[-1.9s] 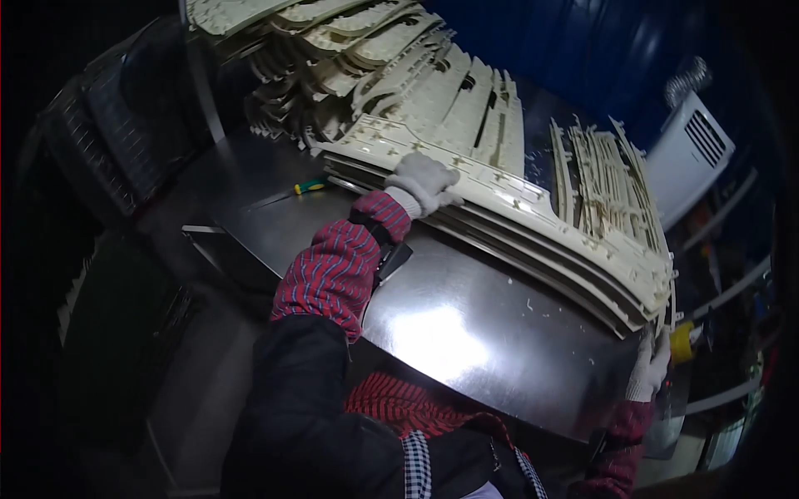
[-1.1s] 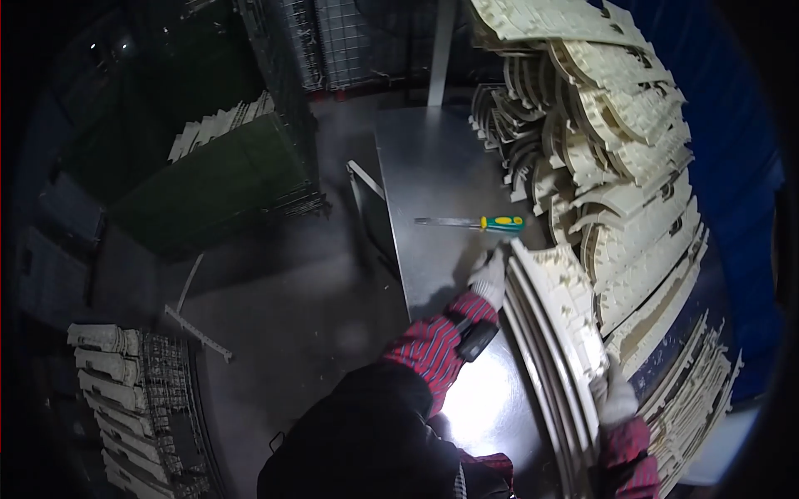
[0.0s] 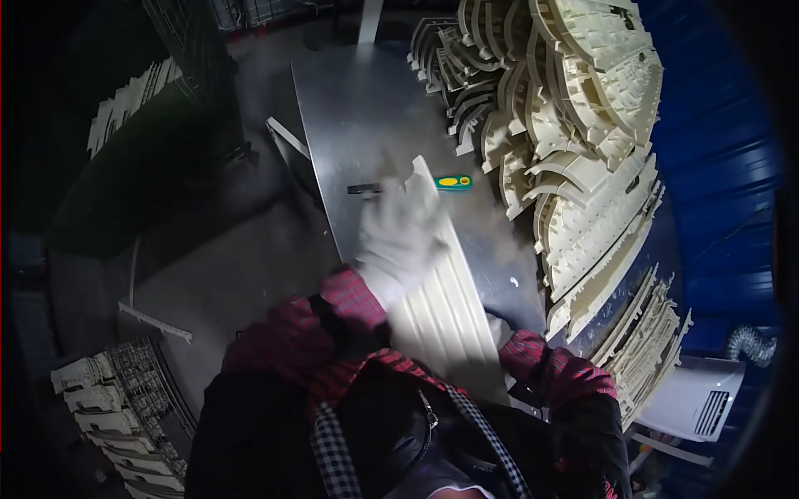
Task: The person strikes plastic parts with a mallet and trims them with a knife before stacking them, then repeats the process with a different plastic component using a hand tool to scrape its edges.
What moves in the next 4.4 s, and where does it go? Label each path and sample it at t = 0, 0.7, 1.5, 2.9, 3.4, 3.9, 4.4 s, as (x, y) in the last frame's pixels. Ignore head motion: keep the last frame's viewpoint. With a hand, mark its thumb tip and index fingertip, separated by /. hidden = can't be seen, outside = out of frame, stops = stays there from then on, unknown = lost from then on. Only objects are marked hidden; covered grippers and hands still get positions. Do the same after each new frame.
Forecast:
stack of long cream plastic parts: (443, 306) (421, 256) (417, 266) (426, 270) (417, 262) (420, 258) (427, 263)
metal file with green and yellow handle: (441, 183) (419, 204) (395, 229) (372, 223) (409, 212) (417, 197) (419, 195)
left hand: (451, 241)/(440, 208) (487, 327)/(472, 307) (495, 317)/(503, 271) (484, 312)/(472, 297) (487, 328)/(473, 308) stops
right hand: (452, 334)/(440, 327) (434, 191)/(432, 170) (437, 253)/(412, 226) (405, 217)/(385, 216) (444, 234)/(440, 209) (445, 215)/(421, 188) (431, 195)/(419, 198)

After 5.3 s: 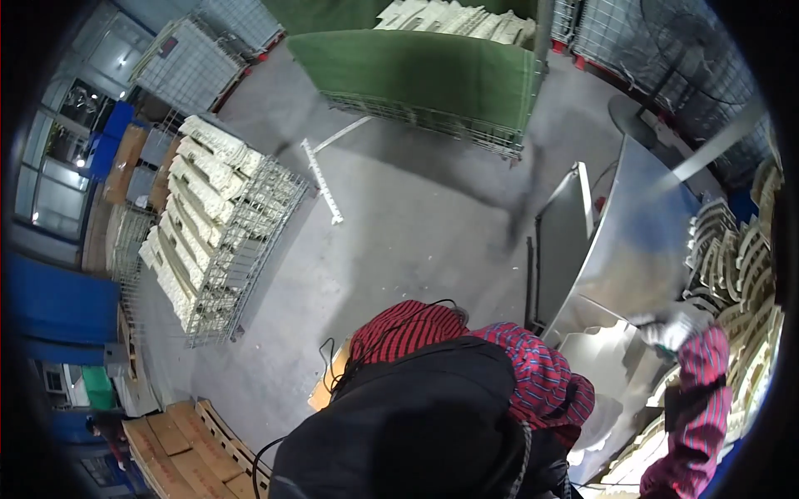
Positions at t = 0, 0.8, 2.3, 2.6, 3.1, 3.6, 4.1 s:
stack of long cream plastic parts: (602, 374) (586, 365) (577, 372) (590, 365) (591, 365) (594, 366) (588, 371)
metal file with green and yellow handle: (628, 322) (626, 339) (614, 313) (640, 345) (639, 330) (646, 344) (650, 340)
left hand: (582, 450)/(584, 435) (565, 453)/(572, 433) (568, 436)/(570, 429) (564, 451)/(570, 430) (569, 453)/(575, 431) (567, 451)/(571, 425) (566, 455)/(570, 432)
right hand: (638, 333)/(627, 317) (626, 384)/(631, 359) (636, 332)/(626, 319) (640, 373)/(645, 352) (638, 371)/(645, 340) (647, 360)/(650, 333) (657, 340)/(645, 335)

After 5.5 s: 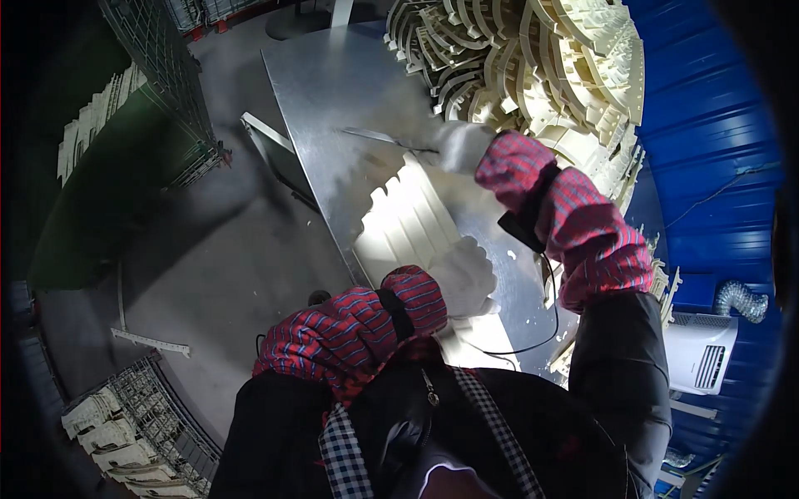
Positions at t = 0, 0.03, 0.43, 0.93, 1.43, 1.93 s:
left hand: (493, 308)/(471, 290) (495, 308)/(472, 290) (492, 303)/(468, 289) (478, 288)/(471, 283) (469, 284)/(467, 280) (459, 277)/(456, 271)
right hand: (423, 158)/(422, 144) (431, 157)/(423, 140) (434, 152)/(418, 145) (437, 143)/(422, 143) (447, 144)/(427, 144) (436, 154)/(416, 154)

